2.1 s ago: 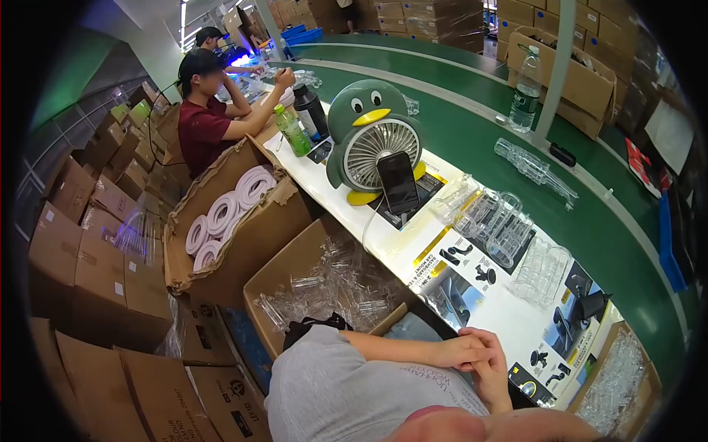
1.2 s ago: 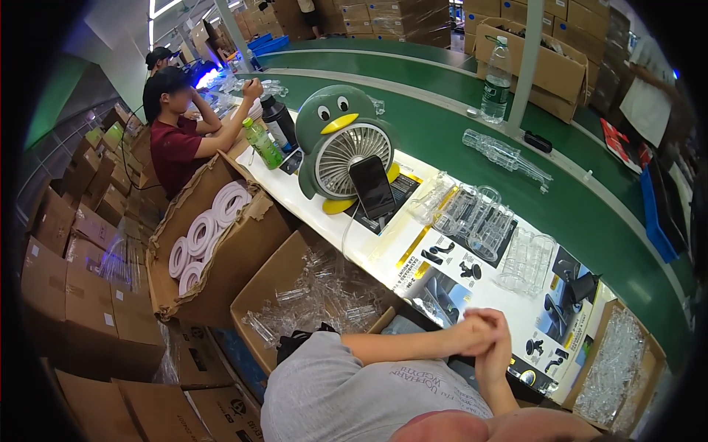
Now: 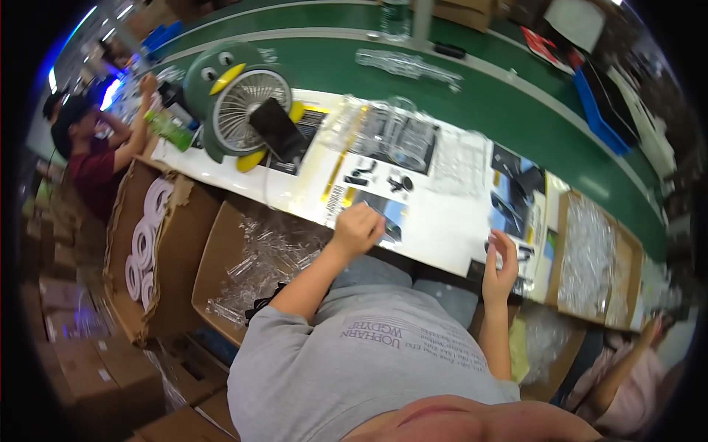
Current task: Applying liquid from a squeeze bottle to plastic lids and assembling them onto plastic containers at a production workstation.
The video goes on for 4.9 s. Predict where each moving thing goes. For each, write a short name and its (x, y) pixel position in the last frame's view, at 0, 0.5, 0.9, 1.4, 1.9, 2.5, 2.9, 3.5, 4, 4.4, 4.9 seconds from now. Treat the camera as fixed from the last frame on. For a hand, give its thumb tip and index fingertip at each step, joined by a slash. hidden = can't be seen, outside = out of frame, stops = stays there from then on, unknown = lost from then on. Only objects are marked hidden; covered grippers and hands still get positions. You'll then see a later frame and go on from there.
black squeeze bottle with pointed nozzle: (530, 180) (530, 180) (530, 180) (530, 180) (530, 180) (531, 181) (566, 134) (602, 154) (593, 159) stops
clear plastic container with round flange: (448, 161) (448, 161) (448, 161) (448, 161) (448, 161) (448, 161) (454, 163) (496, 81) (495, 77) (503, 86) (503, 87)
left hand: (381, 219)/(375, 223) (390, 211)/(381, 217) (391, 212)/(382, 218) (398, 227)/(387, 230) (394, 218)/(382, 222) (472, 144)/(475, 137) (478, 140)/(474, 133) (494, 79)/(480, 44) (498, 98)/(489, 57) (504, 112)/(495, 68) (502, 113)/(495, 68)
right hand: (494, 246)/(497, 233) (491, 247)/(493, 257) (491, 247)/(493, 257) (499, 255)/(499, 265) (521, 213)/(524, 213) (531, 185)/(524, 173) (558, 143)/(575, 124) (619, 157)/(616, 137) (603, 155)/(611, 140) (608, 161)/(611, 146) (608, 162)/(612, 146)

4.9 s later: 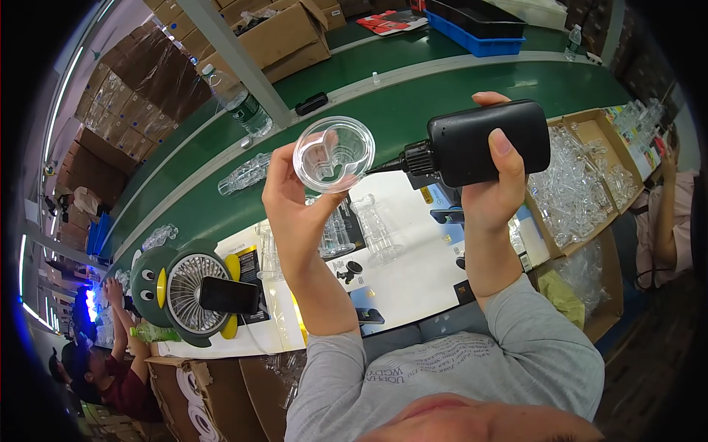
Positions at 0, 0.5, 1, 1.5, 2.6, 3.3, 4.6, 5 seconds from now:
clear plastic container with round flange: (334, 156) (331, 159) (331, 162) (330, 167) (327, 171) (327, 173) (328, 180) (323, 176)
left hand: (355, 181)/(315, 141) (355, 182)/(313, 143) (350, 186)/(311, 147) (349, 194)/(312, 146) (339, 199)/(305, 139) (332, 195)/(306, 140) (320, 189)/(307, 142) (314, 187)/(294, 143)
right hand: (494, 133)/(489, 99) (497, 134)/(491, 100) (499, 131)/(491, 98) (503, 134)/(497, 98) (509, 140)/(494, 99) (511, 141)/(496, 97) (515, 143)/(498, 99) (504, 148)/(495, 107)

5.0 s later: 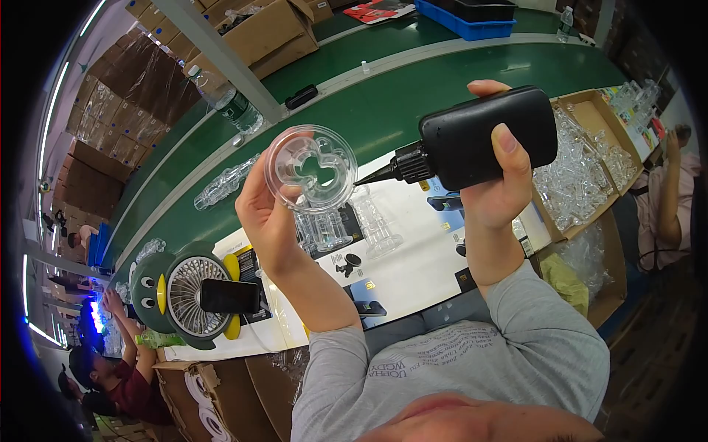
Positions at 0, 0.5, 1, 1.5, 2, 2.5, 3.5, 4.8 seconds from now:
black squeeze bottle with pointed nozzle: (481, 139) (490, 135) (490, 137) (493, 136) (501, 151) (507, 171) (502, 182) (501, 186)
clear plastic container with round flange: (312, 170) (319, 182) (318, 186) (327, 201) (323, 204) (321, 215) (324, 250) (333, 266)
left hand: (304, 182)/(282, 138) (307, 193)/(299, 140) (306, 196)/(303, 143) (312, 208)/(319, 155) (302, 207)/(321, 160) (295, 224)/(326, 170) (317, 268)/(342, 212) (306, 255)/(352, 226)
right hand: (500, 131)/(489, 88) (515, 127)/(494, 80) (514, 127)/(492, 83) (516, 128)/(496, 82) (521, 152)/(505, 92) (522, 180)/(507, 106) (525, 211)/(491, 126) (525, 224)/(487, 129)

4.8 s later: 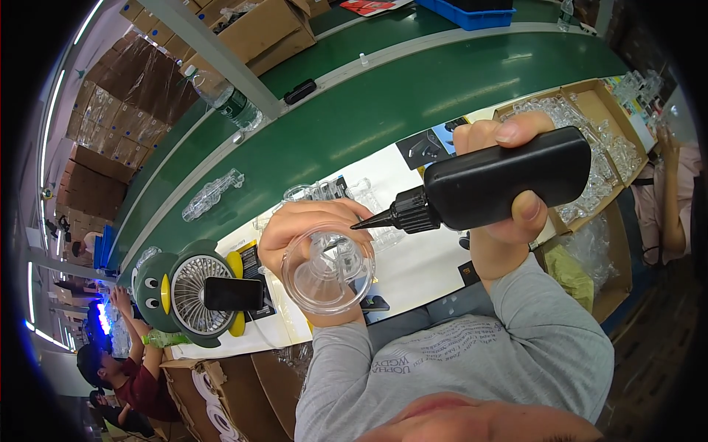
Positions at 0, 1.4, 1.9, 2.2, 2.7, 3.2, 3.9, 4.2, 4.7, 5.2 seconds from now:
black squeeze bottle with pointed nozzle: (500, 180) (488, 180) (488, 188) (489, 189) (487, 192) (480, 197) (484, 196) (483, 190) (509, 140) (520, 127)
clear plastic container with round flange: (330, 264) (352, 274) (351, 276) (354, 276) (360, 276) (365, 273) (361, 276) (354, 273) (353, 204) (349, 194)
left hand: (302, 254)/(348, 223) (328, 259)/(368, 246) (328, 260)/(368, 248) (333, 259)/(376, 251) (343, 258)/(378, 251) (345, 255)/(380, 243) (341, 252)/(376, 244) (334, 264)/(370, 242) (360, 218)/(349, 177) (365, 210)/(345, 171)
right hand: (526, 221)/(485, 120) (511, 218)/(474, 126) (518, 240)/(480, 138) (518, 240)/(480, 141) (514, 242)/(478, 147) (504, 249)/(473, 157) (506, 244)/(474, 155) (516, 214)/(497, 127) (539, 143)/(520, 76) (551, 135)/(527, 71)

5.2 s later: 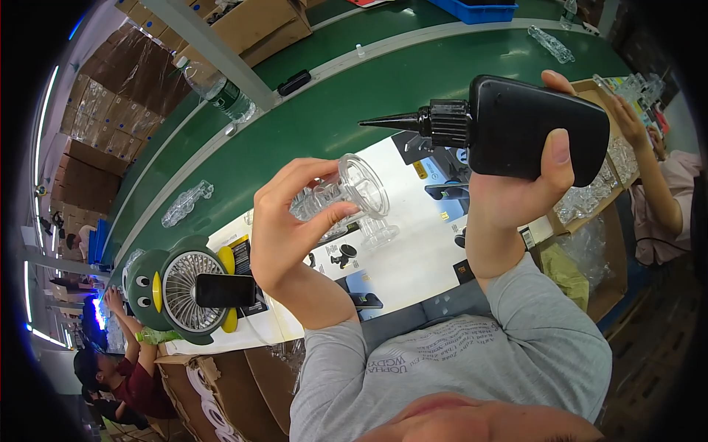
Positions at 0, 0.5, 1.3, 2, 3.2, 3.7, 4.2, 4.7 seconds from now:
black squeeze bottle with pointed nozzle: (528, 129) (534, 121) (446, 72) (393, 161) (390, 168) stops
clear plastic container with round flange: (341, 192) (339, 186) (274, 162) (300, 152) (450, 122) (443, 118) (425, 126) (427, 126)
left hand: (357, 210)/(338, 168) (352, 194)/(334, 161) (273, 158)/(246, 136) (301, 149)/(271, 123) (348, 346)/(360, 331) (301, 386)/(318, 385) (312, 380)/(325, 380) (312, 395)/(323, 394)
right hand: (560, 140)/(535, 68) (572, 136)/(554, 65) (434, 70)/(450, 38) (410, 170)/(386, 161) (426, 130)/(427, 120) (415, 134)/(417, 139) (399, 147)/(404, 142) (400, 147)/(406, 141)

